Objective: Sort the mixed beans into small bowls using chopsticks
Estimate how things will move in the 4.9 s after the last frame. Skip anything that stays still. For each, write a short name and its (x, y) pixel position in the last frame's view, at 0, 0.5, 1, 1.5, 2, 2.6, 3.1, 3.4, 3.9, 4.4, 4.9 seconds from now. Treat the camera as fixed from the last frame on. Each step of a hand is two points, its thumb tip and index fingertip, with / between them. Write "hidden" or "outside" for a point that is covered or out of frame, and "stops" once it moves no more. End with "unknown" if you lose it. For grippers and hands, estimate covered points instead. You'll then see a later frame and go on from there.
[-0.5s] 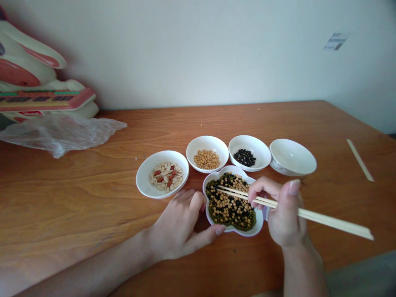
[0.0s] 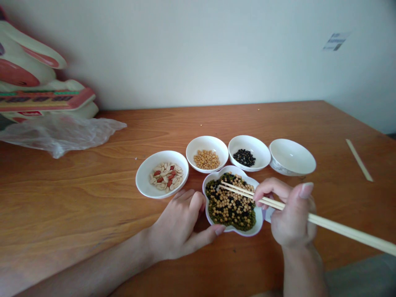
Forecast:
pair of wooden chopsticks: (291, 210) (311, 203) (309, 197) (302, 206) (299, 205) (299, 204) (295, 203) (294, 202) stops
right hand: (309, 186)/(256, 206) outside/(290, 191) (367, 182)/(285, 184) (345, 188)/(269, 195) (318, 182)/(261, 198) (316, 179)/(261, 197) (310, 177)/(259, 195) (309, 176)/(257, 194) (306, 176)/(256, 195) stops

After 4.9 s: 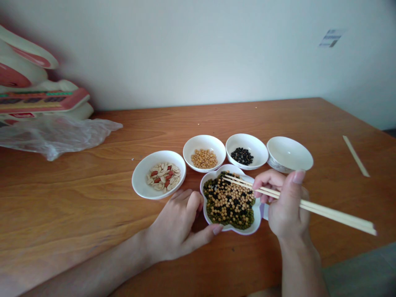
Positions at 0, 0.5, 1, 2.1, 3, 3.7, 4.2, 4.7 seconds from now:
pair of wooden chopsticks: (289, 199) (301, 204) (311, 199) (291, 201) (292, 201) (292, 201) (295, 201) (291, 201)
right hand: (302, 173)/(253, 193) (359, 189)/(270, 196) (382, 188)/(281, 187) (298, 176)/(255, 195) (300, 175)/(256, 197) (301, 173)/(258, 196) (306, 176)/(257, 197) (301, 174)/(256, 196)

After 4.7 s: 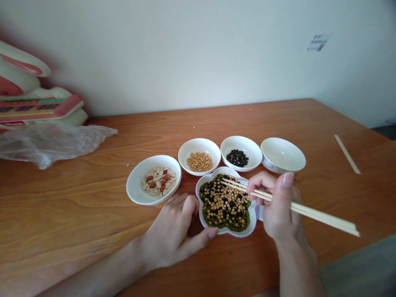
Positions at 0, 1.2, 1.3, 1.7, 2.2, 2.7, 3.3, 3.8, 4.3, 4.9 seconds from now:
pair of wooden chopsticks: (280, 202) (296, 199) (297, 200) (298, 199) (279, 203) (277, 202) (299, 200) (297, 202) (277, 206) (272, 207)
right hand: (288, 176)/(248, 198) (340, 181)/(268, 187) (338, 179)/(267, 186) (350, 181)/(269, 188) (288, 178)/(246, 201) (282, 176)/(245, 199) (362, 187)/(273, 190) (351, 183)/(269, 192) (282, 180)/(242, 204) (271, 181)/(240, 204)

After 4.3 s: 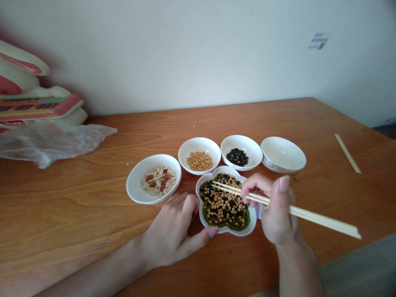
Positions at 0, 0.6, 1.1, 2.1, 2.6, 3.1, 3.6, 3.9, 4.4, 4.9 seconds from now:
pair of wooden chopsticks: (277, 205) (273, 206) (275, 208) (275, 209) (269, 208) (284, 211) (295, 198) (294, 198) (291, 197) (293, 203)
right hand: (282, 179)/(243, 203) (271, 180)/(241, 203) (273, 181)/(242, 205) (275, 180)/(241, 207) (266, 181)/(237, 207) (294, 184)/(247, 205) (341, 178)/(268, 186) (333, 177)/(266, 185) (333, 173)/(265, 186) (329, 179)/(261, 191)

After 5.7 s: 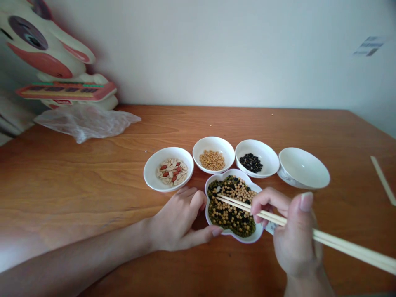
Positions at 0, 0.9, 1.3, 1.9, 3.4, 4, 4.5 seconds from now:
pair of wooden chopsticks: (293, 226) (318, 239) (293, 229) (288, 213) (285, 218) (286, 221) (285, 223)
right hand: (305, 199)/(253, 223) (352, 220)/(277, 229) (312, 206)/(256, 223) (314, 193)/(257, 216) (290, 191)/(249, 213) (291, 194)/(250, 217) (292, 198)/(249, 218)

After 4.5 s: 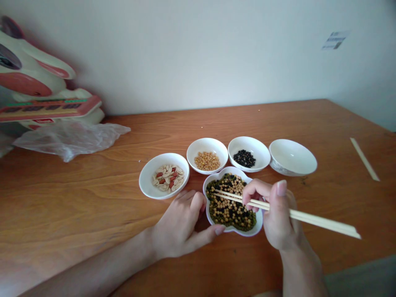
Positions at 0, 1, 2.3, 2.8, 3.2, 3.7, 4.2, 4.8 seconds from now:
pair of wooden chopsticks: (278, 210) (303, 213) (283, 210) (283, 209) (281, 210) (278, 208) (321, 209) (317, 207)
right hand: (280, 185)/(247, 211) (319, 186)/(262, 209) (279, 186)/(250, 210) (287, 186)/(252, 209) (278, 186)/(250, 208) (275, 184)/(249, 208) outside/(290, 197) (374, 189)/(282, 197)

